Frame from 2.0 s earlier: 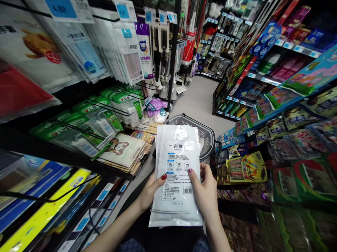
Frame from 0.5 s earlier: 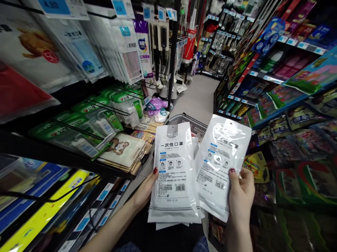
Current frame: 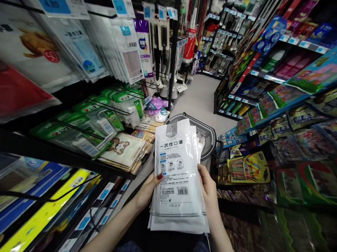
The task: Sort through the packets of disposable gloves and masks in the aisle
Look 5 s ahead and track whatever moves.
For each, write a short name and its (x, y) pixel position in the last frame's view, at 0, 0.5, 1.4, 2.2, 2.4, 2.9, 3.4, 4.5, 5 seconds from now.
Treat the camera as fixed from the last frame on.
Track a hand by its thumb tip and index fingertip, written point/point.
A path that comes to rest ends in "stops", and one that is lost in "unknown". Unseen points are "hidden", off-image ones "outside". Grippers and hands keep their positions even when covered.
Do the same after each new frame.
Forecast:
stack of white disposable mask packets: (177, 176) (177, 177) (168, 179) (170, 184) (169, 184) (168, 180) (175, 184) (164, 182) (166, 182)
white disposable mask packet: (176, 174) (176, 175) (215, 176) hidden hidden hidden hidden hidden hidden
white disposable mask packet: hidden hidden (170, 177) (167, 183) (167, 183) (223, 154) (178, 176) (199, 175) hidden
white disposable mask packet: hidden hidden hidden hidden hidden (165, 178) hidden (157, 182) (243, 172)
left hand: (162, 173)/(167, 165) (162, 173)/(167, 165) (163, 172)/(165, 163) (160, 178)/(166, 169) (159, 179)/(167, 170) (157, 175)/(165, 166) (159, 170)/(166, 165) (152, 175)/(159, 167) (156, 176)/(164, 170)
right hand: (196, 173)/(191, 168) (196, 172)/(197, 177) (241, 181)/(240, 185) (199, 172)/(202, 175) (197, 171)/(203, 179) (238, 173)/(239, 176) (202, 187)/(202, 196) (206, 172)/(207, 179) (256, 178)/(257, 182)

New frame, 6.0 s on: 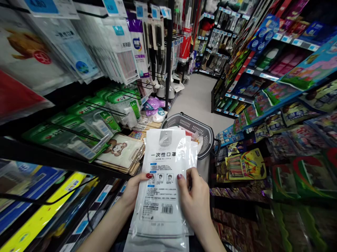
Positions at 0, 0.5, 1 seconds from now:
stack of white disposable mask packets: (164, 189) (160, 187) (158, 185)
left hand: (154, 177)/(163, 168) (150, 174)/(158, 166) (141, 172)/(145, 163)
right hand: (184, 174)/(185, 182) (193, 167)/(197, 170) (196, 172)/(195, 167)

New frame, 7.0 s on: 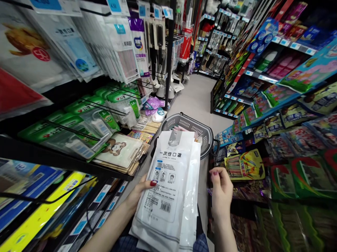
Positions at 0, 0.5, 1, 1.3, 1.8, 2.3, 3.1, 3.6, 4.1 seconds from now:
stack of white disposable mask packets: (166, 189) (162, 195) (164, 193) (163, 192) (167, 191) (168, 192) (168, 194) (165, 192) (166, 191)
white disposable mask packet: (164, 185) (179, 182) (233, 176) (202, 179) hidden hidden hidden hidden hidden
white disposable mask packet: hidden hidden (153, 189) (152, 189) (158, 189) (167, 191) (235, 174) (201, 180) hidden
white disposable mask packet: hidden hidden hidden hidden hidden hidden (163, 195) (157, 193) (157, 192)
left hand: (155, 183)/(159, 169) (155, 173)/(162, 167) (155, 176)/(156, 171) (152, 175)/(156, 171) (155, 175)/(157, 172) (159, 178)/(161, 165) (162, 178)/(159, 162) (159, 177)/(159, 164) (157, 177)/(158, 168)
right hand: (210, 172)/(208, 174) (198, 180)/(196, 183) (245, 178)/(249, 178) (210, 174)/(212, 174) (195, 170)/(190, 169) (179, 185)/(186, 185) (247, 176)/(250, 179) (205, 173)/(205, 171) (189, 175)/(191, 171)

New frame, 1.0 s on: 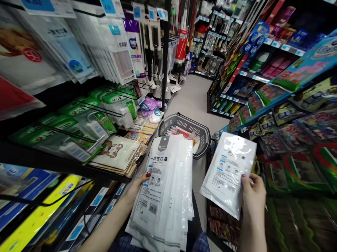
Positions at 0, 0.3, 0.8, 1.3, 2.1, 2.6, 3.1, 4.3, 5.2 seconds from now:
white disposable mask packet: (230, 174) (200, 177) hidden hidden hidden hidden hidden hidden hidden
white disposable mask packet: (152, 189) (150, 188) (156, 189) (165, 189) (232, 171) (199, 178) hidden hidden hidden
white disposable mask packet: hidden hidden hidden hidden (161, 194) (155, 192) (155, 192) (179, 188) (203, 178)
left hand: (153, 175)/(154, 171) (150, 175)/(154, 171) (153, 175)/(155, 172) (157, 177)/(159, 164) (160, 177)/(157, 162) (157, 177)/(157, 164) (155, 177)/(156, 168) (158, 173)/(156, 163) (156, 178)/(156, 166)
right hand: (241, 174)/(245, 174) (207, 172)/(209, 172) (193, 169)/(187, 168) (177, 183)/(183, 183) (242, 173)/(246, 175) (202, 172)/(202, 170) (187, 174)/(188, 170) (197, 175)/(198, 178) (207, 171)/(208, 169)

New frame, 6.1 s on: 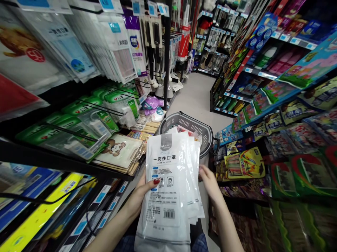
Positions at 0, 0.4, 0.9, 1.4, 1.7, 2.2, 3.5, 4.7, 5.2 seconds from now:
stack of white disposable mask packets: (168, 190) (171, 193) (169, 186) (169, 185) (168, 185) (170, 186) (173, 181) (170, 180) (169, 180)
white disposable mask packet: (164, 190) (171, 192) (231, 182) (212, 178) (199, 177) hidden hidden hidden hidden
white disposable mask packet: hidden hidden (164, 186) (160, 184) (158, 185) (161, 185) (258, 181) (233, 174) (197, 175)
white disposable mask packet: hidden hidden hidden hidden hidden hidden (176, 175) (169, 175) (168, 173)
left hand: (159, 179)/(156, 164) (165, 178)/(157, 161) (161, 175)/(157, 160) (158, 174)/(155, 160) (157, 174)/(154, 161) (159, 177)/(154, 160) (167, 178)/(161, 159) (160, 177)/(156, 158) (158, 176)/(153, 157)
right hand: (200, 168)/(196, 167) (181, 189)/(189, 187) (243, 181)/(248, 183) (219, 177)/(222, 173) (199, 173)/(201, 169) (189, 173)/(188, 169) (242, 197)/(245, 204) (234, 173)/(241, 171) (194, 172)/(198, 166)

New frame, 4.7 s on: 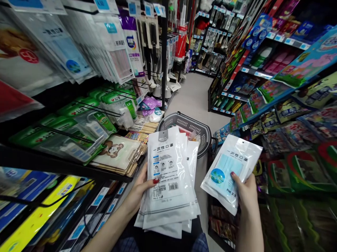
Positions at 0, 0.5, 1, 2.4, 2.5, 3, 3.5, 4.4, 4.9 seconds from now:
stack of white disposable mask packets: (168, 181) (168, 180) (164, 179) (167, 181) (155, 182) (153, 182) (165, 179) (170, 179) (167, 181)
white disposable mask packet: (231, 172) (196, 174) hidden hidden hidden hidden hidden hidden hidden
white disposable mask packet: (167, 175) (167, 173) (160, 171) (215, 158) (180, 164) (180, 188) (228, 167) (196, 174) hidden
left hand: (158, 178)/(154, 159) (156, 177)/(151, 158) (151, 175)/(146, 158) (162, 178)/(155, 157) (161, 178)/(154, 157) (160, 177)/(154, 157) (158, 176)/(152, 156) (157, 176)/(153, 155) (151, 176)/(150, 156)
right hand: (231, 171)/(238, 169) (193, 172)/(196, 165) (185, 169)/(181, 163) (200, 207)/(198, 216) (168, 199)/(166, 207) (185, 187)/(194, 175) (232, 170)/(234, 165) (189, 176)/(189, 166) (184, 178)/(178, 169)

